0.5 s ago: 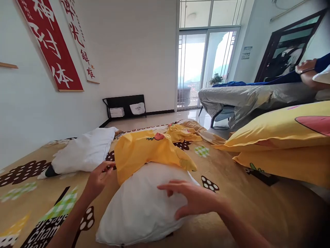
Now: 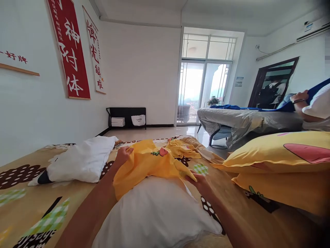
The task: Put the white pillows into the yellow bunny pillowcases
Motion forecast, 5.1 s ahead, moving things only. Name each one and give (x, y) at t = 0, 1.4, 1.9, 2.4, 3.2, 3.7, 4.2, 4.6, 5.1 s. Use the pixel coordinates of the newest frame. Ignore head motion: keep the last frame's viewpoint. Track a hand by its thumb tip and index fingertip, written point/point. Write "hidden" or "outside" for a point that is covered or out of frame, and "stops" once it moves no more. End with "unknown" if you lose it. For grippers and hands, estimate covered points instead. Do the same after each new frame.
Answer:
white pillow: (155, 215) (155, 215) (151, 189) (149, 190) (152, 188) (143, 189) (146, 190) (146, 190) (148, 183)
yellow bunny pillowcase: (150, 164) (137, 162) (141, 160) stops
left hand: (132, 147)/(127, 153) (103, 181)/(103, 179) unknown
right hand: (186, 176)/(184, 176) (180, 160)/(179, 155) (178, 191)/(174, 189) (150, 181)/(151, 182) (167, 192)/(170, 181) (137, 202)/(140, 182) (150, 197)/(150, 183) (148, 200)/(147, 186) (138, 180)/(136, 182)

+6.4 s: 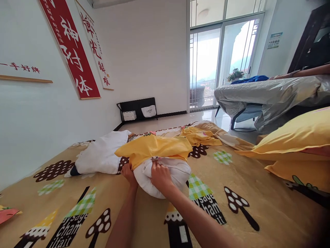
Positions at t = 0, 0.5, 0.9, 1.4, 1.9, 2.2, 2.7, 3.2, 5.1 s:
white pillow: (160, 177) (161, 178) (161, 182) (158, 180) (147, 173) (145, 172) (153, 174) (157, 185) (144, 169)
yellow bunny pillowcase: (154, 148) (150, 148) (154, 149) (151, 149) (143, 140) (142, 140) (144, 144) (164, 140) (154, 132)
left hand: (133, 165)/(134, 167) (138, 175)/(141, 167) (138, 170)/(142, 166) (152, 156)/(154, 156) (139, 156)/(138, 158) (127, 158)/(128, 160) (138, 160)/(138, 167) (136, 164)/(138, 160) (128, 167)/(129, 171)
right hand: (154, 173)/(154, 163) (143, 180)/(146, 168) (165, 189)/(171, 173) (160, 192)/(155, 170) (141, 170)/(136, 158) (142, 181)/(135, 171) (167, 159)/(167, 157) (154, 190)/(153, 167) (173, 145)/(172, 146)

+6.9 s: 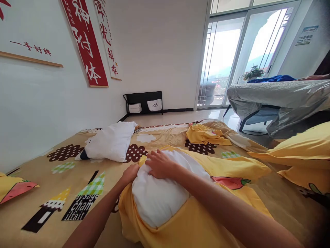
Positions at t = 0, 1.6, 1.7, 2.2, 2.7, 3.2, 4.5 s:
white pillow: (165, 189) (176, 197) (167, 198) (169, 187) (164, 156) (164, 165) (163, 138)
yellow bunny pillowcase: (196, 210) (213, 219) (206, 223) (200, 220) (185, 188) (183, 191) (177, 183)
left hand: (140, 172)/(139, 175) (145, 162)/(144, 165) (141, 172)/(141, 176) (148, 175)/(145, 179) unknown
right hand: (149, 173)/(150, 168) (152, 181)/(146, 174) (175, 179)/(167, 169) (241, 199)/(242, 190) (237, 153)/(241, 159) (189, 162)/(192, 164) (201, 135)/(211, 145)

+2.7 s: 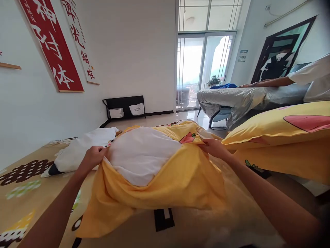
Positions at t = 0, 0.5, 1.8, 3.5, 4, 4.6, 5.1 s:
white pillow: (143, 157) (143, 165) (141, 140) (153, 158) (152, 153) (148, 136) (146, 142)
yellow bunny pillowcase: (162, 183) (159, 185) (152, 177) (163, 201) (163, 191) (154, 168) (151, 169)
right hand: (198, 145)/(201, 150) (162, 158)/(166, 159) (170, 134)/(178, 141) (240, 198)/(246, 200) (176, 154)/(177, 152) (192, 132)/(193, 130) (192, 131)/(191, 130)

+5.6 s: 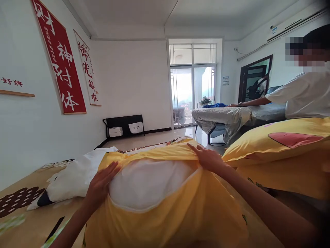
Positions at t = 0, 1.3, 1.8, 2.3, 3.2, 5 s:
white pillow: (148, 184) (159, 232) (141, 216) (144, 203) (147, 170) (144, 167)
yellow bunny pillowcase: (168, 214) (153, 186) (135, 169) (152, 175) (157, 197) (162, 205)
left hand: (107, 180)/(120, 168) (75, 153)/(69, 157) unknown
right hand: (201, 158)/(189, 148) (226, 138)/(226, 146) (219, 123)/(218, 128) (203, 134)/(206, 137) (182, 159)/(181, 158) (228, 184)/(227, 188)

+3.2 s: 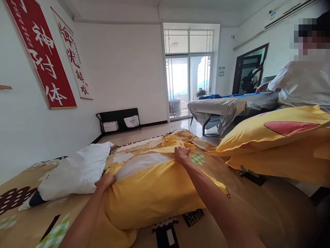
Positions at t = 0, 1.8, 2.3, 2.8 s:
yellow bunny pillowcase: (155, 189) (159, 197) (157, 216) (162, 211)
right hand: (178, 152)/(178, 151) (224, 174)/(222, 178) (237, 191)/(239, 200) (219, 178)/(216, 178)

